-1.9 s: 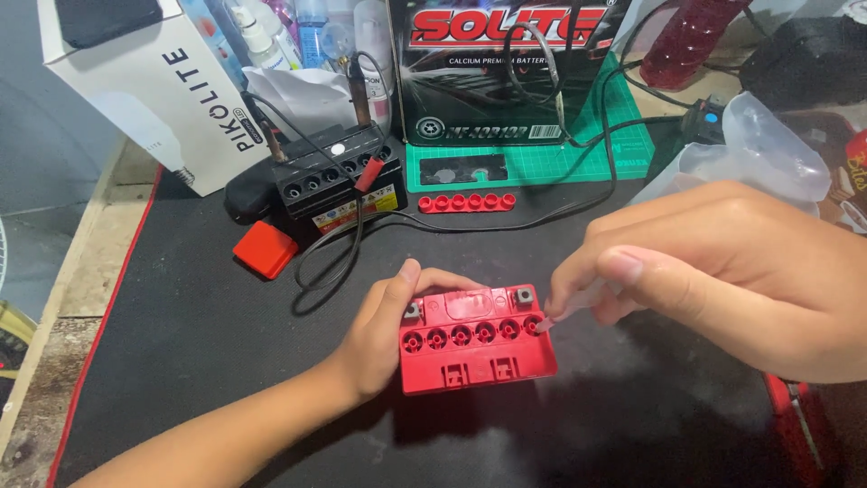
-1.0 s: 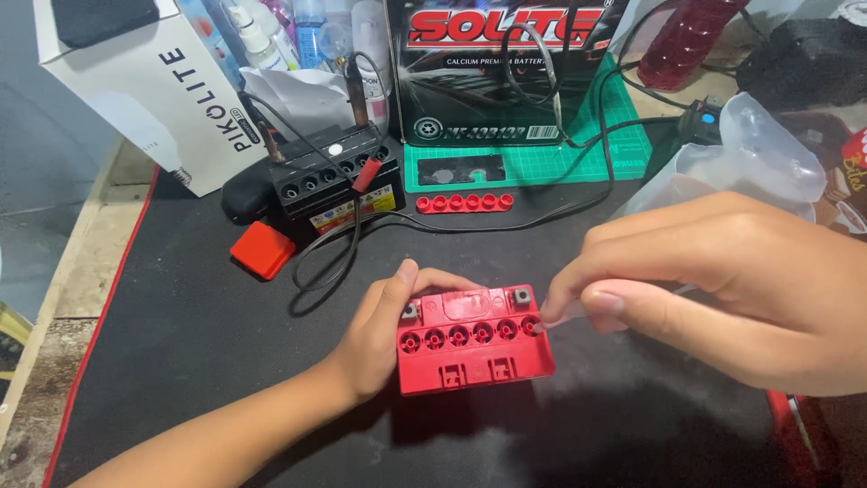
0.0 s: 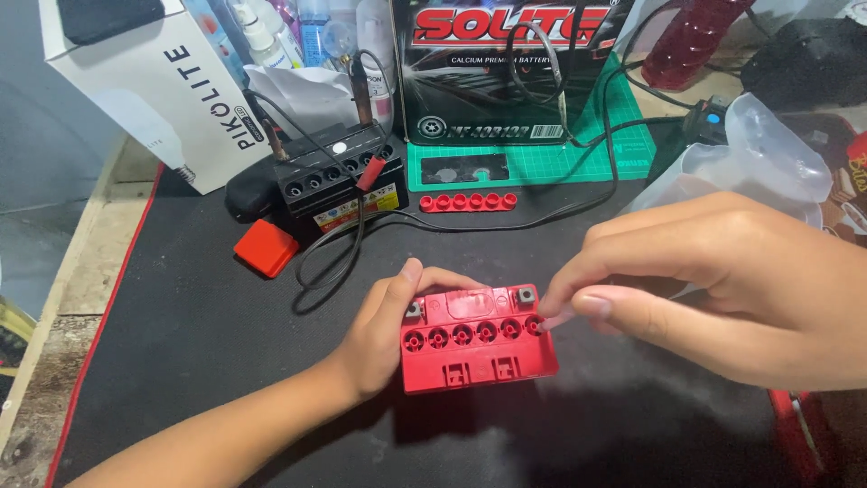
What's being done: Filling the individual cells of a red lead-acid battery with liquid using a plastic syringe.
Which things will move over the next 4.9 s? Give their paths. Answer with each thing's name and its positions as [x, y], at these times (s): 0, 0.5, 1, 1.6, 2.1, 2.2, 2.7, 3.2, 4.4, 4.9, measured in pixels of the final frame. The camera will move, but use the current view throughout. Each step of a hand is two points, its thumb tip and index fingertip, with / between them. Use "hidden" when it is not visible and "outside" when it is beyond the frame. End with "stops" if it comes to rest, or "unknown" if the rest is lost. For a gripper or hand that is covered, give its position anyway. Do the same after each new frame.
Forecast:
clear plastic syringe: [564, 316] [683, 236] [759, 185] [758, 198] [794, 188] [804, 181] [790, 181] [798, 178] [796, 156] [807, 151]
left hand: [415, 259]/[483, 297] [409, 252]/[480, 293] [512, 239]/[584, 263] [839, 444]/[798, 226] [808, 440]/[833, 212] [806, 438]/[839, 207] [769, 396]/[815, 196] [750, 390]/[820, 194] [741, 368]/[810, 184] [739, 367]/[816, 177]

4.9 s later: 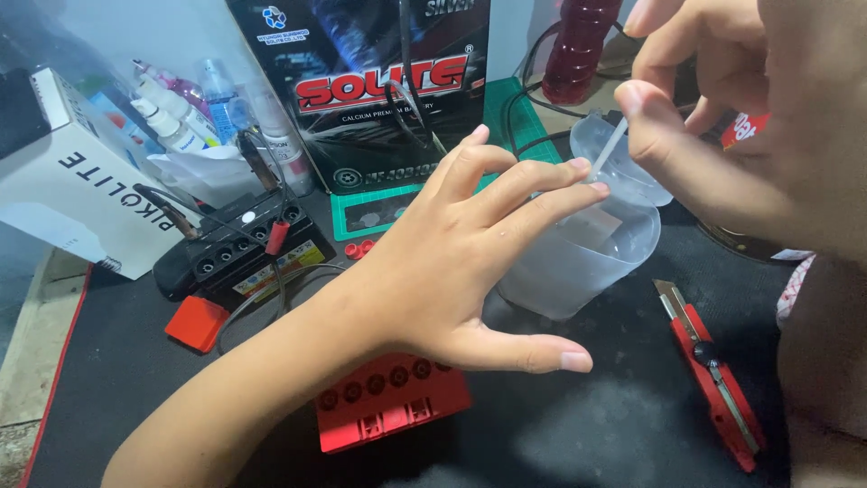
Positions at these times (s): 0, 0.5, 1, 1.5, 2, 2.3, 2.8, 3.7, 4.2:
clear plastic syringe: [596, 168] [597, 166] [600, 160] [596, 161] [595, 161] [594, 160] [593, 158] [591, 158] [612, 147]
left hand: [584, 370]/[601, 191] [582, 361]/[601, 191] [585, 359]/[602, 187] [585, 355]/[602, 185] [582, 352]/[600, 183] [581, 351]/[598, 182] [581, 349]/[598, 180] [575, 338]/[594, 182] [572, 334]/[589, 196]
right hand: [638, 100]/[652, 80] [635, 96]/[652, 54] [646, 85]/[694, 1] [640, 78]/[693, 0] [638, 78]/[679, 15] [638, 77]/[667, 42] [637, 76]/[660, 63] [624, 84]/[634, 82] [733, 52]/[734, 76]

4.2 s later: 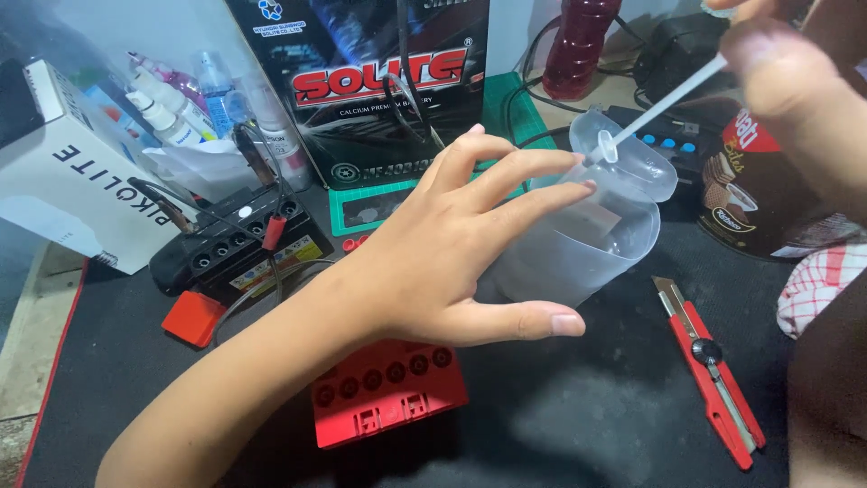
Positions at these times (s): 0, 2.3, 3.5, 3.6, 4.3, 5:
clear plastic syringe: [612, 144] hidden hidden [517, 296] [450, 295] [431, 313]
left hand: [571, 332]/[589, 192] [367, 438]/[339, 314] [361, 445]/[353, 325] [362, 441]/[352, 323] stops

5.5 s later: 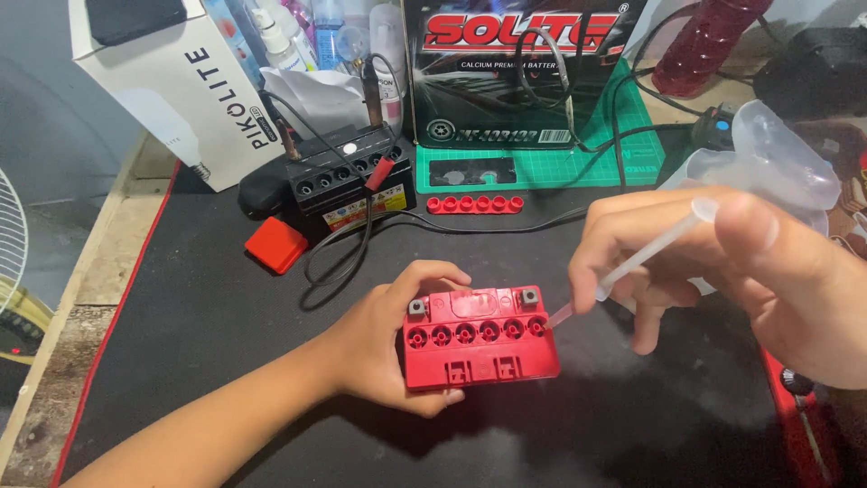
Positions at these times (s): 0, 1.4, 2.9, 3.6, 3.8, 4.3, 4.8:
clear plastic syringe: [618, 274] [590, 262] [575, 269] [580, 284] [574, 293] [570, 296] [568, 299]
right hand: [728, 198]/[593, 326] [574, 284]/[597, 296] [564, 309]/[576, 165] [593, 275]/[586, 186] [591, 281]/[579, 204] [599, 298]/[568, 230] [601, 297]/[570, 239]

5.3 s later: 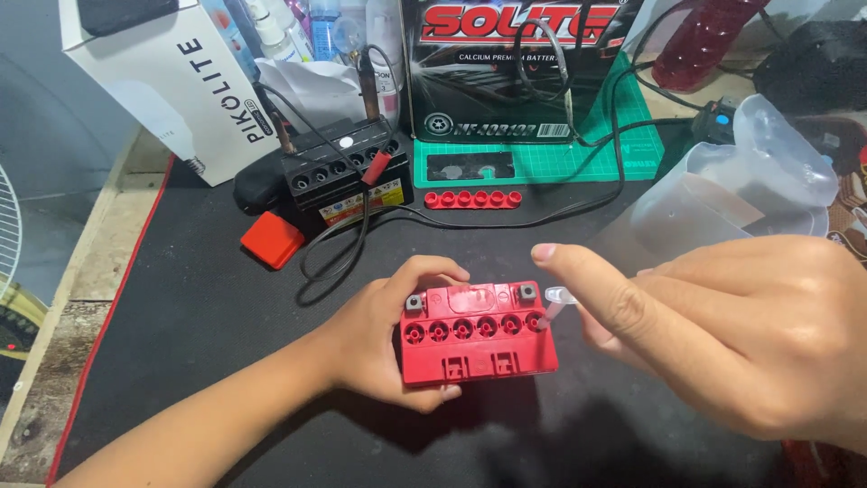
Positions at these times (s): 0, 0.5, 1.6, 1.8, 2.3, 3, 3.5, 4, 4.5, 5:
clear plastic syringe: [558, 300] [553, 311] [543, 319] [540, 320] [540, 318] [541, 321] [699, 219] [795, 156] [751, 183] [767, 160]
left hand: [452, 394]/[462, 280] [452, 395]/[462, 281] [452, 394]/[462, 278] [452, 394]/[462, 279] [453, 392]/[463, 277] [453, 394]/[463, 280] [452, 392]/[462, 279] [407, 366]/[459, 253] [631, 353]/[693, 242] [729, 367]/[811, 190]
right hand: [593, 314]/[556, 254] [591, 328]/[547, 265] [572, 306]/[546, 258] [563, 304]/[549, 262] [582, 313]/[556, 284] [565, 306]/[555, 275] unknown

